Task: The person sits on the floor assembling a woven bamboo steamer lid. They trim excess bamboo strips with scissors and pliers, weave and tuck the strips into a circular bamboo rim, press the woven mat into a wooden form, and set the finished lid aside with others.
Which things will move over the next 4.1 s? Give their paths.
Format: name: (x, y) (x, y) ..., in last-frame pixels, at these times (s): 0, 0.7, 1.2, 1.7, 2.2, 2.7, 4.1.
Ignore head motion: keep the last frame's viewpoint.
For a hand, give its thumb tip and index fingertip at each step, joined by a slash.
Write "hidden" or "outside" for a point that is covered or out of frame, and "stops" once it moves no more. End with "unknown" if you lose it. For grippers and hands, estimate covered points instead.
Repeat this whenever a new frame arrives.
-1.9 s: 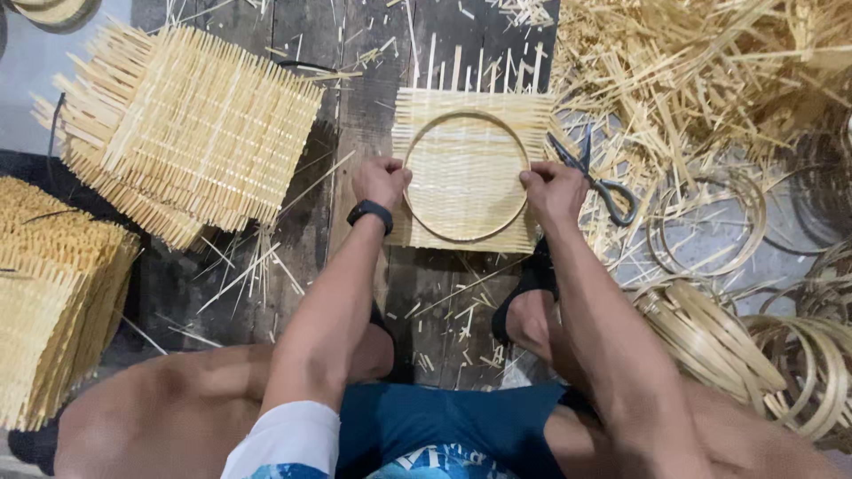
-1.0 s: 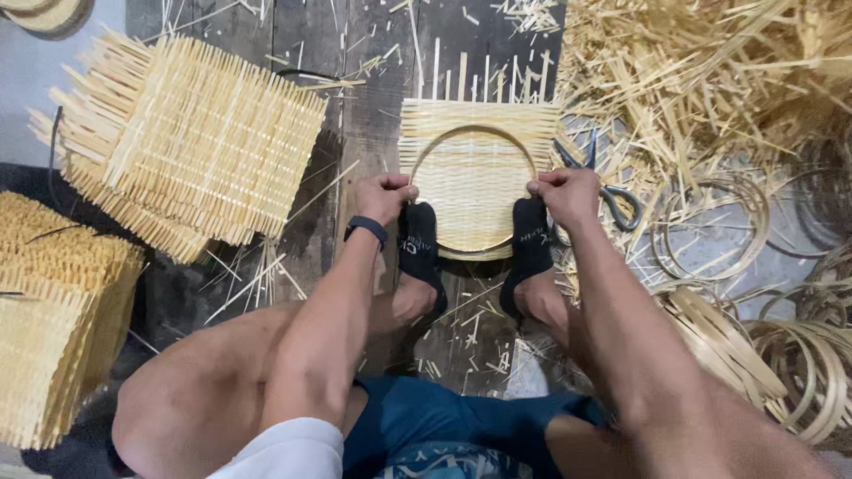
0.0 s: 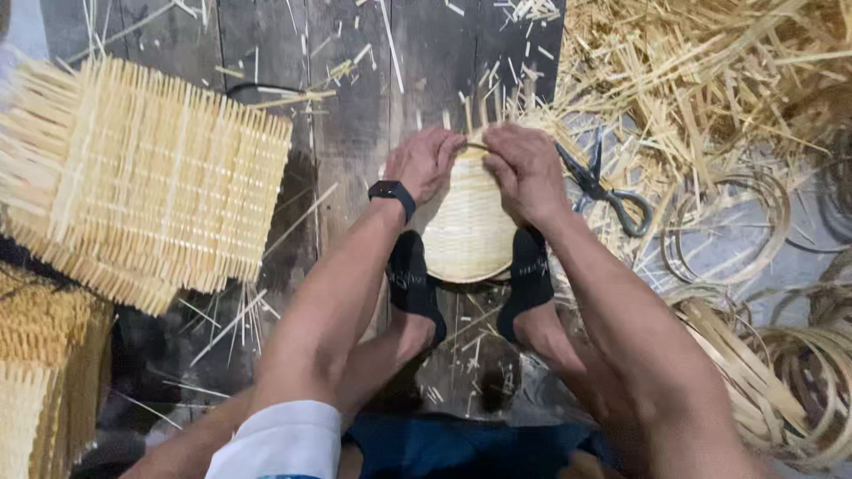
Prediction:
thin bamboo hoop: (469, 213) (508, 169) (457, 194) (482, 197) (480, 196) (467, 198) (487, 217)
woven bamboo mat: (469, 210) (508, 163) (458, 192) (481, 196) (478, 196) (468, 197) (482, 215)
round wooden form with block handle: hidden (508, 187) (458, 193) (486, 199) (485, 200) (472, 200) (489, 222)
large dark metal scissors: (595, 190) (595, 190) (578, 183) (621, 225) (546, 238) (588, 239) (547, 205)
left hand: (458, 136)/(457, 141) (474, 183)/(465, 160) (480, 224)/(449, 167) (481, 216)/(497, 174) (488, 223)/(502, 175) (480, 221)/(487, 176) (503, 248)/(468, 179)
right hand: (483, 163)/(484, 144) (685, 205)/(688, 197) (566, 231)/(602, 201) (589, 246)/(601, 246) (530, 248)/(531, 271) (573, 257)/(593, 254) (565, 215)/(588, 201)

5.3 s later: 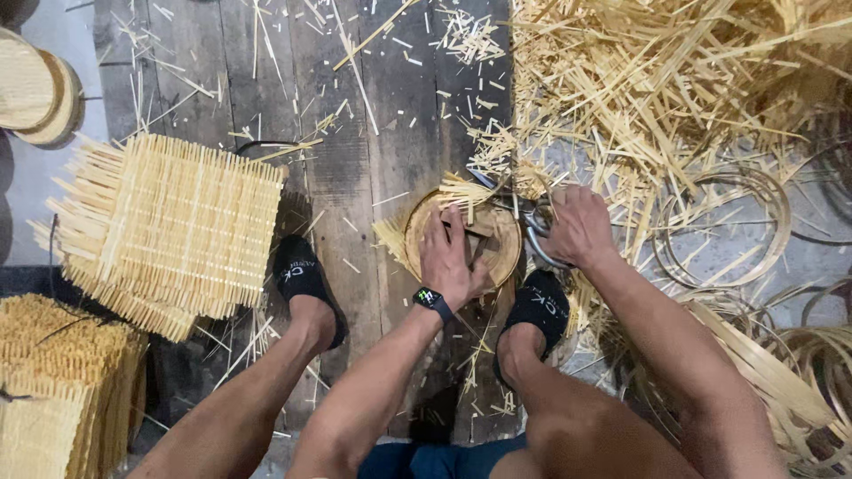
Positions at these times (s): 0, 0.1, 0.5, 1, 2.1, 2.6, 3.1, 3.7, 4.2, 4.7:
thin bamboo hoop: (463, 239) (460, 241) (457, 241) (453, 241) (452, 244) (449, 243) (451, 243) (461, 254) (470, 266) (467, 265)
woven bamboo mat: (461, 238) (458, 239) (457, 240) (453, 238) (452, 243) (449, 243) (451, 243) (461, 254) (470, 266) (467, 265)
round wooden form with block handle: (467, 241) (463, 241) (460, 244) (457, 242) (458, 247) (453, 245) (455, 247) (464, 256) (468, 272) (466, 267)
large dark metal scissors: (527, 213) (530, 215) (536, 220) (534, 216) (552, 232) (579, 204) (602, 210) (560, 223) (586, 198) (586, 198)
bunch of bamboo strip offcuts: hidden hidden hidden hidden (507, 199) (548, 149) hidden hidden hidden hidden
left hand: (480, 261)/(449, 203) (472, 265)/(451, 205) (456, 278)/(473, 215) (484, 256)/(436, 203) (480, 274)/(461, 199) (468, 284)/(465, 213) (464, 226)/(407, 195) (470, 279)/(482, 234) (469, 212)/(462, 207) (422, 207)/(415, 198)
right hand: (542, 229)/(567, 205) (543, 228)/(568, 210) (547, 227)/(570, 212) (556, 232)/(569, 207) (568, 230)/(575, 216) (581, 208)/(600, 205) (582, 249)/(613, 236) (564, 241)/(590, 242) (519, 247)/(520, 244) (512, 258)/(517, 259)

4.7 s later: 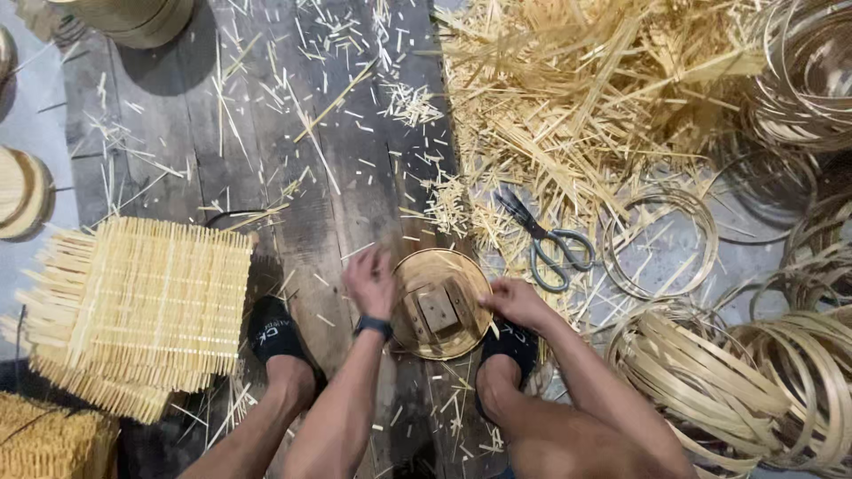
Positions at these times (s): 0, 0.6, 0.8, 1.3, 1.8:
thin bamboo hoop: (438, 303) (440, 282) (436, 269) (426, 258) (416, 252)
woven bamboo mat: (438, 303) (440, 282) (436, 269) (425, 256) (417, 252)
round wooden form with block handle: (438, 306) (439, 280) (438, 267) (432, 264) (460, 274)
left hand: (388, 253)/(381, 246) (387, 265)/(384, 262) (402, 291)/(412, 288) (394, 279)/(389, 267) (387, 239)/(392, 235)
right hand: (479, 292)/(485, 292) (492, 282)/(490, 282) (483, 289)/(479, 293) (482, 271)/(491, 259) (480, 277)/(479, 249)

